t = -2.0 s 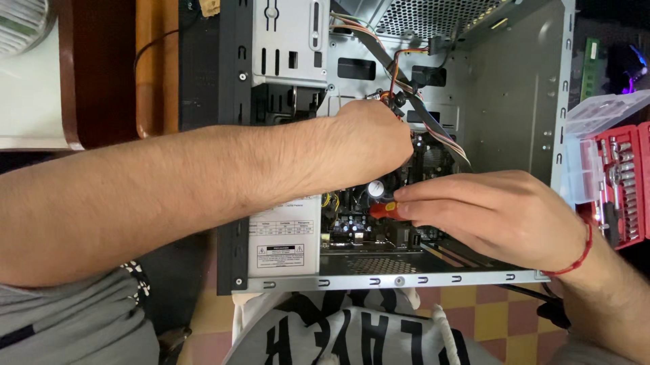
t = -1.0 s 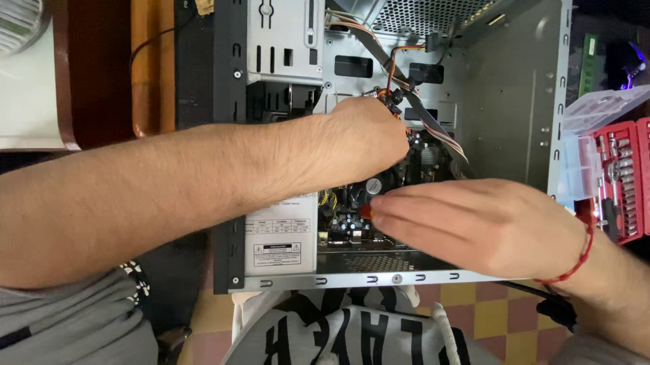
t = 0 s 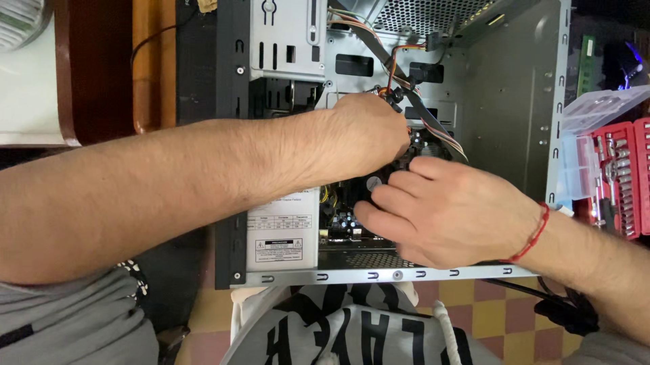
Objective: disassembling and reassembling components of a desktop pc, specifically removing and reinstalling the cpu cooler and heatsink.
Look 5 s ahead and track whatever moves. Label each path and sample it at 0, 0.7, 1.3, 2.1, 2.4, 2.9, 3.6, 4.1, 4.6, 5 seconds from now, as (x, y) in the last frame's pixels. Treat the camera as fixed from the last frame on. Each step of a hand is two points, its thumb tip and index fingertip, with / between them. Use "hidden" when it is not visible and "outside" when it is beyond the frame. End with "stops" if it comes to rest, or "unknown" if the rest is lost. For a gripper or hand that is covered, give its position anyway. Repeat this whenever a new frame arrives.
red and yellow screwdriver: hidden hidden (369, 212) (397, 222) (400, 216) hidden hidden hidden hidden hidden
left hand: (376, 151)/(375, 157) (364, 142)/(365, 155) (363, 149)/(371, 154) (419, 242)/(380, 219) (406, 231)/(382, 220) (389, 235)/(381, 237) (333, 219)/(404, 192) (322, 208)/(370, 202) (321, 210)/(355, 223) (311, 213)/(348, 225)
right hand: (393, 232)/(372, 211) (378, 232)/(349, 206) (369, 227)/(402, 212) (404, 194)/(429, 221) (393, 228)/(408, 197) (414, 200)/(395, 162) (409, 194)/(396, 165) (400, 213)/(405, 177) (397, 214)/(382, 156) (397, 213)/(382, 154)

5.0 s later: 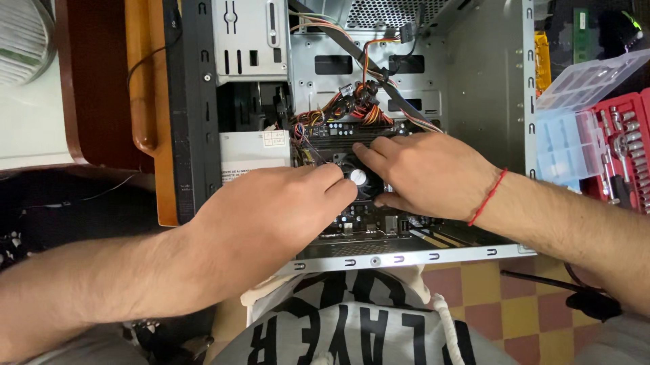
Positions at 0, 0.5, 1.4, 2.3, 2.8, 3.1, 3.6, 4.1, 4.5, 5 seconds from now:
left hand: (285, 206)/(319, 215) (289, 202)/(320, 214) (281, 204)/(318, 212) (282, 205)/(316, 214) (292, 206)/(319, 215) (296, 208)/(324, 210) (309, 200)/(328, 209) (320, 205)/(313, 220) (309, 202)/(319, 211) (337, 211)/(341, 216)
right hand: (382, 204)/(361, 147) (382, 205)/(361, 148) (386, 205)/(364, 151) (377, 206)/(366, 152) (374, 204)/(367, 155) (376, 202)/(367, 159) (372, 203)/(372, 162) (374, 206)/(370, 160) (376, 206)/(374, 162) (372, 196)/(367, 160)

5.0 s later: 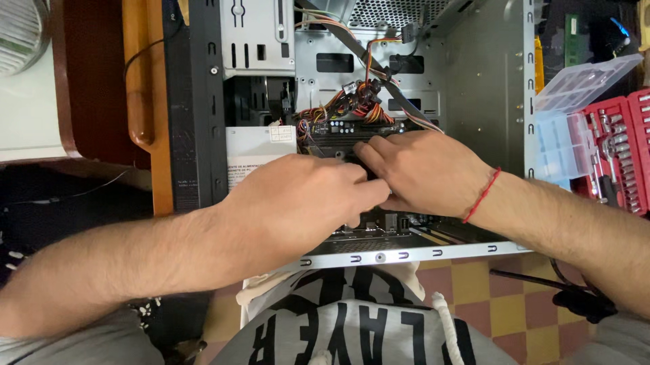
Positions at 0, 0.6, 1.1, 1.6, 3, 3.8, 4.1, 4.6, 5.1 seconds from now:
left hand: (341, 208)/(346, 213) (336, 203)/(363, 222) (342, 203)/(374, 207) (343, 206)/(378, 206) (323, 195)/(354, 206) (330, 203)/(357, 213) (318, 196)/(357, 210) (325, 196)/(351, 209) (320, 190)/(349, 205)
right hand: (372, 194)/(368, 158) (374, 190)/(378, 165) (377, 192)/(374, 163) (372, 195)/(376, 162) (370, 197)/(366, 150) (371, 196)/(369, 151) (366, 198)/(358, 144) (374, 197)/(369, 154) (378, 197)/(363, 149)

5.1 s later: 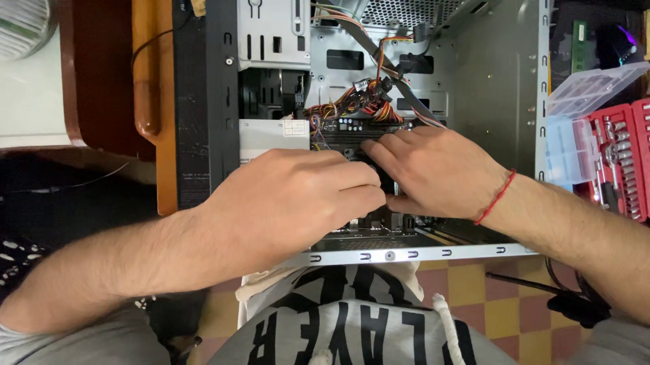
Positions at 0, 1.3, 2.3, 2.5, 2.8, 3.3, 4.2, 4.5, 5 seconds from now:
left hand: (330, 187)/(359, 203) (318, 184)/(339, 203) (346, 197)/(351, 211) (343, 200)/(354, 214) (334, 200)/(352, 216) (334, 201)/(360, 216) (328, 202)/(360, 216) (333, 201)/(360, 216) (345, 201)/(370, 213)
right hand: (383, 197)/(370, 148) (377, 193)/(370, 151) (371, 189)/(372, 150) (369, 191)/(373, 151) (365, 195)/(374, 153) (373, 191)/(379, 157) (369, 192)/(376, 152) (369, 195)/(377, 155) (366, 201)/(383, 161)

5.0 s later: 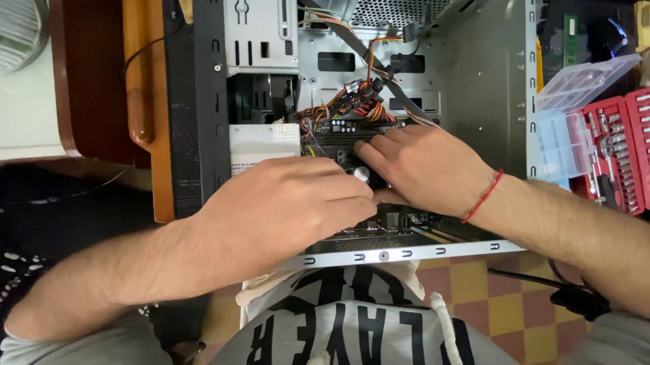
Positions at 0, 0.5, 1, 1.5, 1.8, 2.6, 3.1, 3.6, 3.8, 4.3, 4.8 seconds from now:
left hand: (336, 203)/(361, 214) (340, 205)/(364, 203) (353, 198)/(345, 211) (336, 206)/(375, 203) (347, 206)/(371, 199) (340, 212)/(336, 218) (329, 214)/(369, 208) (359, 224)/(386, 202) (318, 204)/(370, 210) (333, 215)/(384, 222) (328, 205)/(378, 215)
right hand: (361, 201)/(376, 161) (372, 204)/(376, 159) (373, 205)/(377, 161) (366, 195)/(373, 162) (370, 201)/(373, 161) (371, 206)/(375, 162) (371, 206)/(374, 161) (366, 193)/(375, 163) (367, 201)/(374, 164) (362, 185)/(374, 162) (361, 192)/(374, 161)

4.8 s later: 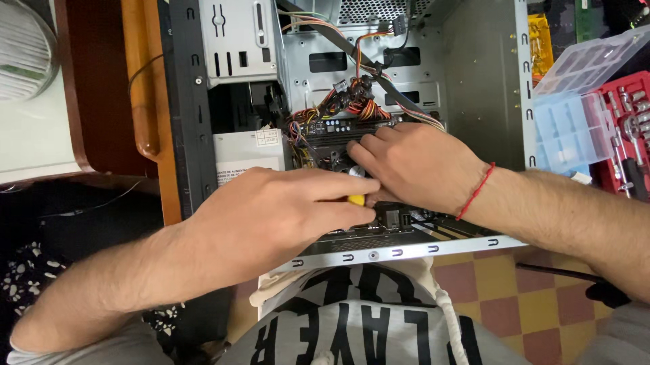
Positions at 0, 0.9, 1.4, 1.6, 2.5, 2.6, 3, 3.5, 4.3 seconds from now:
red and yellow screwdriver: (355, 200) (354, 198) (353, 197) (352, 199) (349, 205) (347, 206) (333, 203) (336, 195) (337, 198)
left hand: (314, 207)/(364, 215) (336, 202)/(378, 195) (304, 192)/(358, 196) (333, 186)/(369, 156) (351, 156)/(347, 166) (353, 149)/(360, 163) (358, 150)/(369, 165) (357, 154)/(366, 164) (356, 153)/(375, 163)
right hand: (358, 191)/(369, 159) (360, 188)/(369, 162) (375, 194)/(396, 157) (374, 203)/(359, 192) (365, 202)/(336, 194) (362, 209)/(338, 200) (363, 207)/(332, 200) (368, 197)/(337, 189) (343, 209)/(333, 184)

